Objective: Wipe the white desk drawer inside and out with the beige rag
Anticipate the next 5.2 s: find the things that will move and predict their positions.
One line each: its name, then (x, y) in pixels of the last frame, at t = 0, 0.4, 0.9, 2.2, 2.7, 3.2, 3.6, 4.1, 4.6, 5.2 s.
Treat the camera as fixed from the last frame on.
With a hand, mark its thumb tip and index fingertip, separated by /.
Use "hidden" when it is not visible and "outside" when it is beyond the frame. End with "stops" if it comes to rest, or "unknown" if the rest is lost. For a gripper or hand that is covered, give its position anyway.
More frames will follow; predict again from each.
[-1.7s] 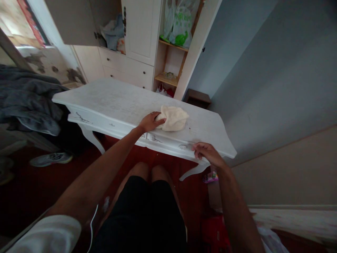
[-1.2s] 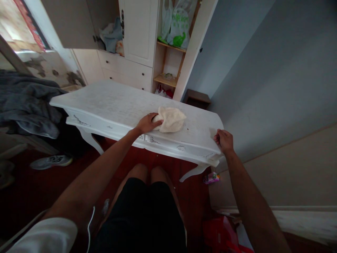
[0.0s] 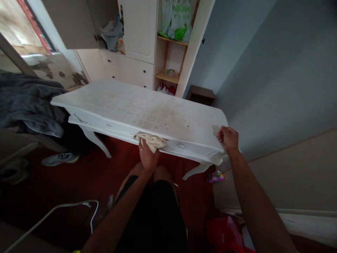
beige rag: (151, 141) (168, 147) hidden (159, 147) (186, 158) (212, 169) (214, 166) (160, 106) (172, 114) (166, 115)
left hand: (156, 148)/(145, 137) (176, 151)/(162, 148) unknown
right hand: (221, 126)/(220, 132) (220, 126)/(220, 131) (221, 125)/(221, 131) (228, 125)/(228, 131) (225, 125)/(224, 132) (225, 125)/(224, 131) (226, 125)/(225, 131) (224, 126)/(223, 132) stops

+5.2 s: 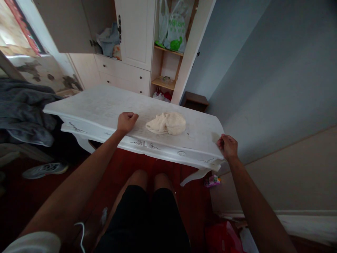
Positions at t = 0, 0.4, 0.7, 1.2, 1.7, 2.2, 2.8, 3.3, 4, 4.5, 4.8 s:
white desk drawer: (181, 153) (181, 153) (181, 153) (181, 153) (181, 153) (181, 153) (181, 153) (183, 157) (183, 190) (182, 214) (181, 215)
left hand: (135, 116)/(131, 121) (140, 118)/(138, 124) (139, 115)/(137, 120) (140, 118)/(137, 123) (138, 117)/(136, 123) (141, 128)/(141, 130) (178, 152)/(179, 158) (181, 155)/(185, 161) (183, 194)/(185, 202) (181, 219)/(186, 226) unknown
right hand: (221, 134)/(221, 140) (218, 135)/(216, 140) (217, 135)/(216, 140) (218, 135)/(216, 139) (218, 135)/(216, 140) (218, 135)/(216, 140) (219, 135)/(216, 139) (218, 135)/(216, 139) (217, 135)/(216, 138) (165, 131)/(165, 106) (158, 133)/(157, 116)

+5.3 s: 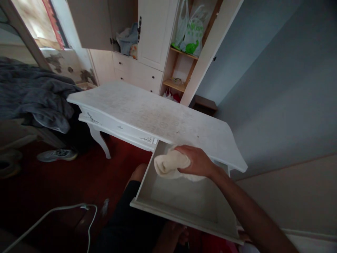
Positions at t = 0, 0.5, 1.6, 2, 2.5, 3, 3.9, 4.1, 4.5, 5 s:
beige rag: (175, 166) (190, 176) (206, 173) (200, 197) (205, 187) (185, 171) (165, 191) (165, 199) (164, 202) (180, 208)
right hand: (179, 168)/(172, 152) (192, 198)/(193, 174) (203, 171)/(206, 162) (196, 198)/(195, 179) (210, 171)/(214, 168) (191, 155)/(192, 155) (155, 178)/(153, 171) (154, 192)/(152, 186) (154, 198)/(148, 198) (168, 205)/(163, 206)

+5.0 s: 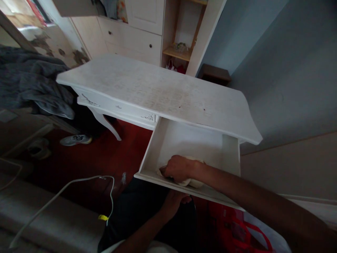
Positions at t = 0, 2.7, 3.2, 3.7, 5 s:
beige rag: (185, 179) hidden (167, 167) (162, 145) (174, 172)

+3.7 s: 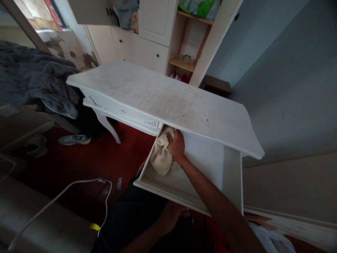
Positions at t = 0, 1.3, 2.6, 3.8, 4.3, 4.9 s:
beige rag: (163, 152) (174, 181) (212, 183) (207, 162) (202, 157) (197, 151)
right hand: (170, 132)/(173, 130) (167, 188)/(154, 181) (210, 201)/(196, 197) (204, 170)/(217, 151) unknown

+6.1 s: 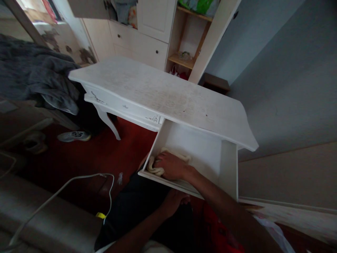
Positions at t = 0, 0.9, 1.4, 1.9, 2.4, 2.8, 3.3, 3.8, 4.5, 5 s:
beige rag: (164, 162) (199, 168) (163, 137) (162, 136) (166, 132) (163, 131) (155, 167) (210, 194) (234, 148) (226, 153)
right hand: (159, 172)/(156, 170) (204, 157)/(196, 150) (167, 130)/(165, 115) (156, 151)/(163, 125) (165, 142)/(167, 128) (167, 136)/(162, 120) (148, 180)/(138, 173) (209, 208)/(190, 192) (243, 163)/(231, 147) (231, 161)/(229, 144)

